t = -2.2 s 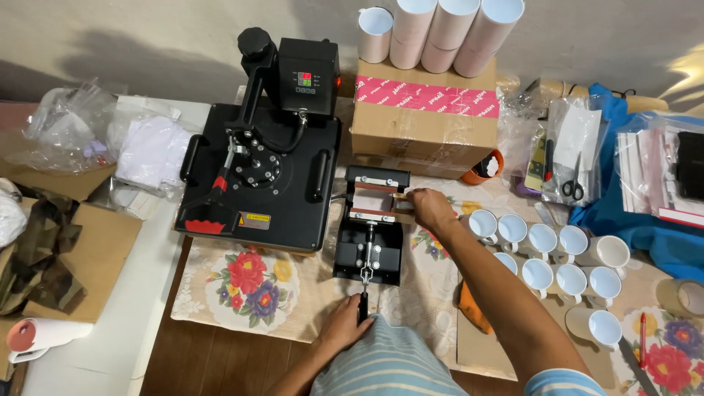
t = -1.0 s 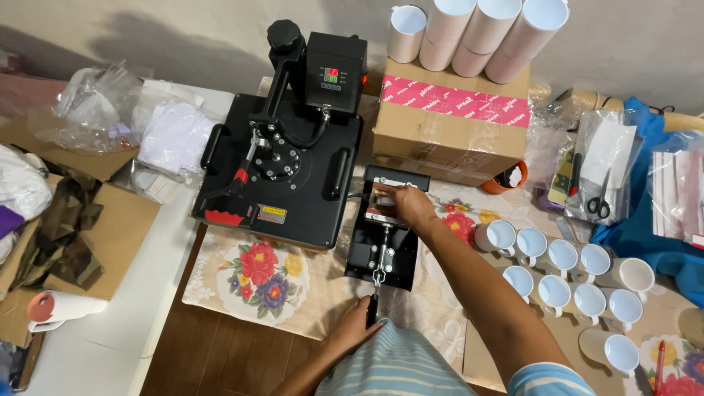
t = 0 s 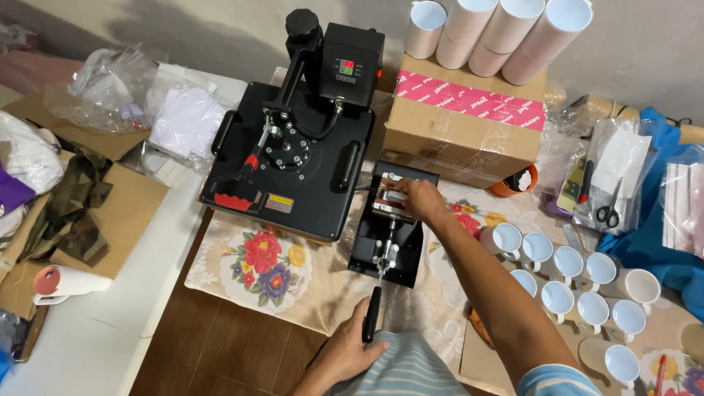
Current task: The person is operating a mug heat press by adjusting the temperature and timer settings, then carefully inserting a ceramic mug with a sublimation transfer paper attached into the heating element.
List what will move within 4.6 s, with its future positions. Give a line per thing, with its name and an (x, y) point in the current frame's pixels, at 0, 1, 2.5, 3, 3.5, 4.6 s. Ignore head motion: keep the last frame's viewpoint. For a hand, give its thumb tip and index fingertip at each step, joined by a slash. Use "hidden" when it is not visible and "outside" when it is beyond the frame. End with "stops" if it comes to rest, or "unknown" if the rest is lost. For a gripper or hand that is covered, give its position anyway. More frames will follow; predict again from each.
black mug press lever handle: (371, 315) (397, 209) (392, 218) stops
orange cloth: (479, 326) (496, 313) (415, 240) stops
left hand: (388, 343)/(368, 296) (417, 196)/(405, 212) (402, 209)/(397, 224) stops
right hand: (412, 203)/(398, 189) (494, 324)/(517, 326) (395, 267)/(396, 250) stops

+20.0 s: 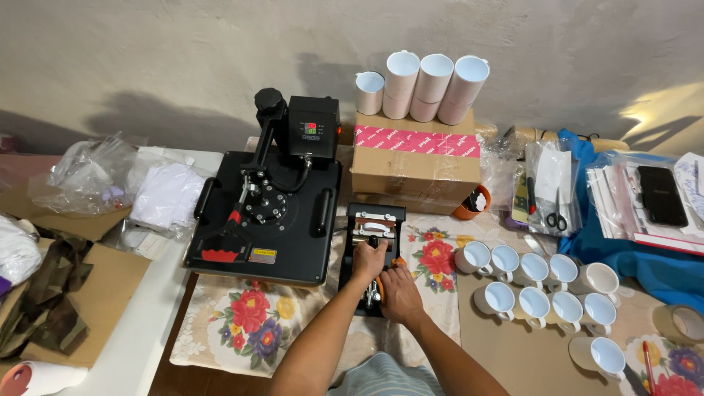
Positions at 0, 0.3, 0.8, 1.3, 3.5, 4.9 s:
orange cloth: (398, 264) (389, 286) (396, 290) (396, 290) (396, 290) (385, 285)
right hand: (385, 303)/(383, 283) (378, 301)/(384, 267) (428, 370)/(417, 363) unknown

